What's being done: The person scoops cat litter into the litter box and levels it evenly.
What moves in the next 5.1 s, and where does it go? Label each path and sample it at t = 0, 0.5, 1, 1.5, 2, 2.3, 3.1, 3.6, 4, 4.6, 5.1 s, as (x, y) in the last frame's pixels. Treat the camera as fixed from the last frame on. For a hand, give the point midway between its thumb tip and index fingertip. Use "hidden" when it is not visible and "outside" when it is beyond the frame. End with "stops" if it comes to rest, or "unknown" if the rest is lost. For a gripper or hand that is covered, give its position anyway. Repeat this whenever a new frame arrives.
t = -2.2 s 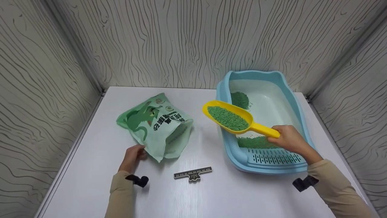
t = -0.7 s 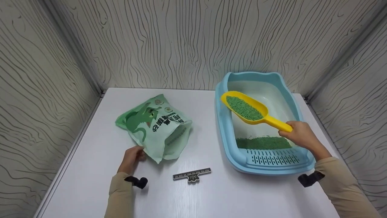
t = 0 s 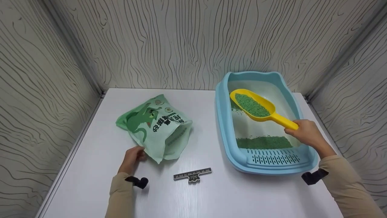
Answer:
yellow plastic scoop: (259, 109) (265, 107) (269, 104) (270, 103) (268, 103) (268, 102) (266, 102) (264, 103) (262, 101) stops
right hand: (291, 135) (294, 133) (295, 130) (293, 127) (290, 125) (289, 123) (283, 120) (279, 118) (276, 117) (276, 115) (279, 113)

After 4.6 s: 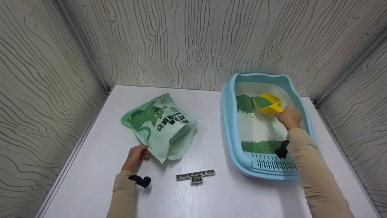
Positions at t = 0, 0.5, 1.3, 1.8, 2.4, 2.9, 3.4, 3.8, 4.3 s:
yellow plastic scoop: (268, 104) (270, 103) (273, 105) (275, 106) (277, 110) (279, 110) (279, 107) (276, 103) (278, 102)
right hand: (283, 119) (286, 117) (291, 119) (293, 120) (294, 123) (296, 123) (297, 121) stops

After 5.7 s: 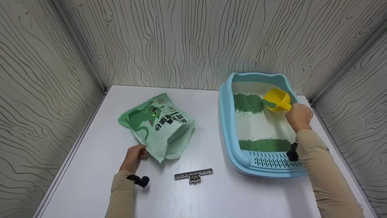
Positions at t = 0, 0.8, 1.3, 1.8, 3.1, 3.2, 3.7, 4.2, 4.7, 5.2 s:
yellow plastic scoop: (278, 101) (275, 97) (275, 95) (277, 95) (276, 99) (276, 99) (273, 103) (270, 107) (265, 110) (261, 112)
right hand: (296, 118) (294, 115) (295, 113) (296, 114) (297, 125) (296, 125) (296, 128) (294, 132) (289, 135) (285, 138)

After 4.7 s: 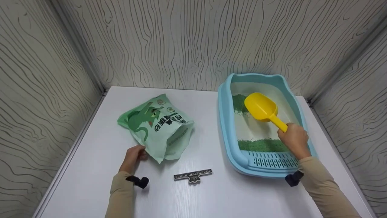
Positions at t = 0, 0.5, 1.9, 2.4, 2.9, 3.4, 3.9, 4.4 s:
yellow plastic scoop: (264, 110) (260, 112) (254, 113) (241, 117) (228, 125) (218, 134) (206, 145) (193, 154)
right hand: (288, 135) (284, 138) (278, 144) (268, 147) (256, 153) (248, 159) (236, 168) (221, 173)

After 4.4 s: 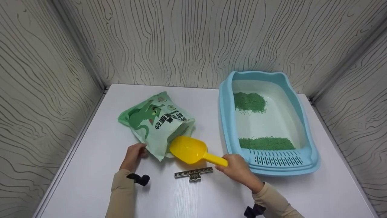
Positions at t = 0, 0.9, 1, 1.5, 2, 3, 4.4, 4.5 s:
yellow plastic scoop: (194, 152) (185, 149) (183, 149) (177, 147) (178, 148) (181, 147) (200, 145) (202, 144)
right hand: (222, 171) (211, 164) (208, 163) (194, 162) (196, 168) (201, 168) (231, 170) (234, 169)

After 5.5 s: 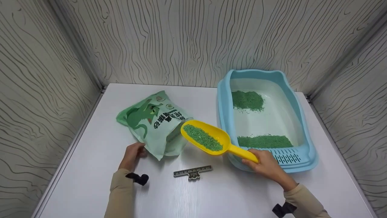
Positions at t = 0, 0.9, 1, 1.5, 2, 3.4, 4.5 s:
yellow plastic scoop: (213, 140) (233, 131) (235, 130) (242, 126) (257, 116) (284, 106) (280, 100)
right hand: (247, 165) (266, 157) (269, 156) (276, 152) (289, 144) (304, 130) (299, 118)

